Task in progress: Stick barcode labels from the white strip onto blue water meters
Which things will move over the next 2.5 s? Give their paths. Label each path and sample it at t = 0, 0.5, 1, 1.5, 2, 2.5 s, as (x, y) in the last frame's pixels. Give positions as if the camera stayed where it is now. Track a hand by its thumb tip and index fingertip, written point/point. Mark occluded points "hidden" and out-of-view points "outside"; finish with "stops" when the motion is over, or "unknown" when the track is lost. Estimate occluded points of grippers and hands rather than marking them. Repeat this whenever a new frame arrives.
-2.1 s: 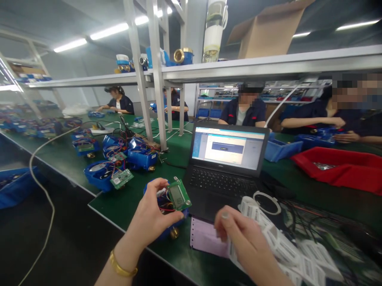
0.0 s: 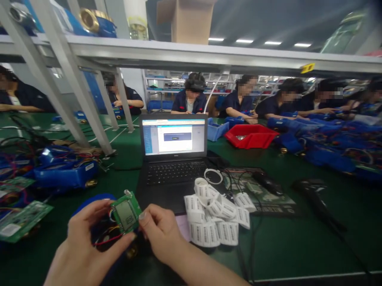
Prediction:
left hand: (128, 229)/(106, 201) (127, 233)/(107, 204) (127, 240)/(111, 207) (127, 238)/(111, 208) stops
right hand: (141, 210)/(145, 230) (142, 216)/(146, 236) (139, 219)/(148, 240) stops

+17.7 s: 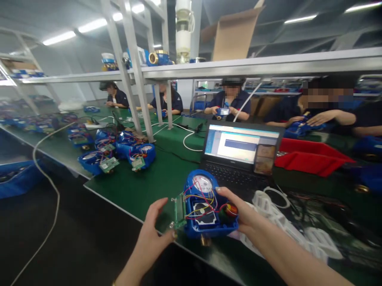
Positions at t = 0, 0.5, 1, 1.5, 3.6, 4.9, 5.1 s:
blue water meter with green circuit board: (206, 208) (190, 208) (183, 200) (184, 201) (186, 197) stops
white barcode label strip: (281, 226) (281, 226) (281, 226) (281, 226) (293, 219) (305, 226) (300, 226)
left hand: (174, 226)/(165, 201) (165, 232)/(156, 203) (174, 230)/(154, 197) (195, 184)/(171, 170) (231, 221)/(221, 201) (287, 205)/(262, 188) (285, 203)/(260, 188)
right hand: (212, 190)/(207, 196) (194, 192)/(189, 199) (191, 181)/(193, 188) (196, 198)/(192, 194) (282, 177)/(276, 170) (292, 177)/(295, 177) (287, 190)/(286, 188)

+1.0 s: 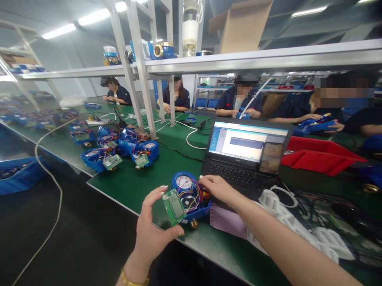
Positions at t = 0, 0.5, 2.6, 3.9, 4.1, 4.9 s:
white barcode label strip: (289, 226) (289, 226) (307, 219) (319, 226) (313, 226) (294, 219)
left hand: (182, 230)/(160, 196) (203, 182)/(177, 167) (240, 220)/(229, 200) (299, 204)/(270, 187) (296, 203)/(268, 187) (264, 187)/(246, 176)
right hand: (196, 179)/(198, 186) (203, 196)/(198, 192) (292, 175)/(286, 169) (304, 176)/(307, 176) (297, 189)/(297, 187) (296, 199)/(287, 192)

